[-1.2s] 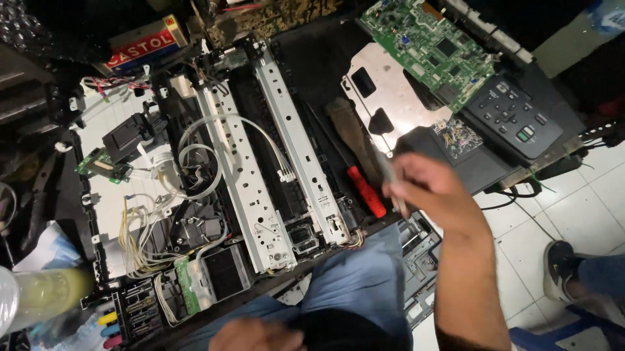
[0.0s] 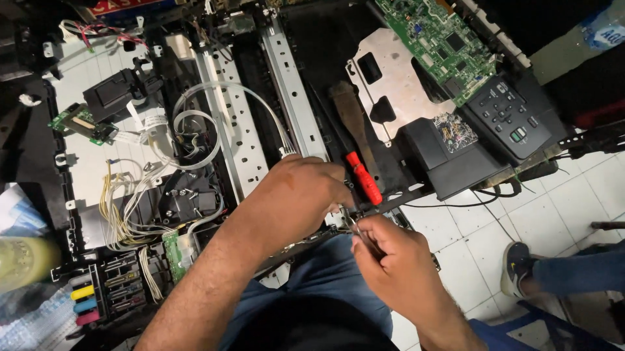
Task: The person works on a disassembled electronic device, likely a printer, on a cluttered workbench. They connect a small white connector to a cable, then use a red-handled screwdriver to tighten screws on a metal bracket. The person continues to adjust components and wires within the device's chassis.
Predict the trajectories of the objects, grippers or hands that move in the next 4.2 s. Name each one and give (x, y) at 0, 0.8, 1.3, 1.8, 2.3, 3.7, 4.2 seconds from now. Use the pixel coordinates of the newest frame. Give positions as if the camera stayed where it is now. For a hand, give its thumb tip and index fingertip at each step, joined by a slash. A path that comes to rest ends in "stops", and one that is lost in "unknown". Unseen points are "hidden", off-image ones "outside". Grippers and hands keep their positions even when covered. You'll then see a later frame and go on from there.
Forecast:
metal tweezers: (363, 237) (355, 241) (360, 238) (363, 229) (357, 220) (359, 226) (357, 230)
right hand: (358, 240)/(357, 237) (347, 234)/(353, 241) (349, 237)/(352, 238) (367, 240)/(362, 233) (361, 233)/(355, 229) (353, 240)/(348, 236) (346, 245)/(344, 240)

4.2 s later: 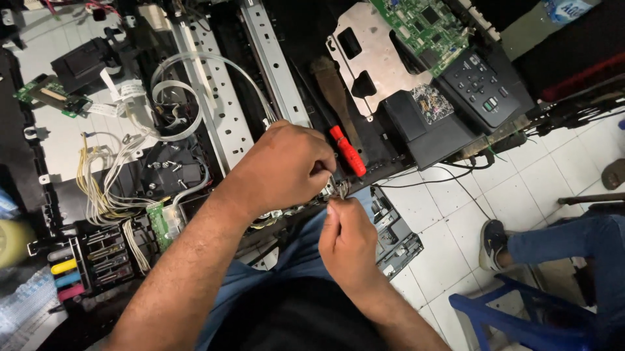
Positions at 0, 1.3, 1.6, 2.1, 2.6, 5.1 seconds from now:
metal tweezers: (343, 195) (378, 195) (374, 192) (374, 191) (376, 192) (178, 205)
small white plastic part: (327, 188) (154, 169) (136, 176) (185, 157) hidden (188, 156)
left hand: (314, 167)/(326, 180) (155, 184)/(161, 177) (128, 171)/(123, 162) (161, 147)/(160, 162) (179, 154)/(172, 145) (205, 308)/(209, 303)
right hand: (333, 210)/(331, 205) (388, 201)/(397, 188) (380, 198)/(395, 176) (371, 199)/(382, 179) (379, 200)/(387, 180) (360, 166)/(363, 136)

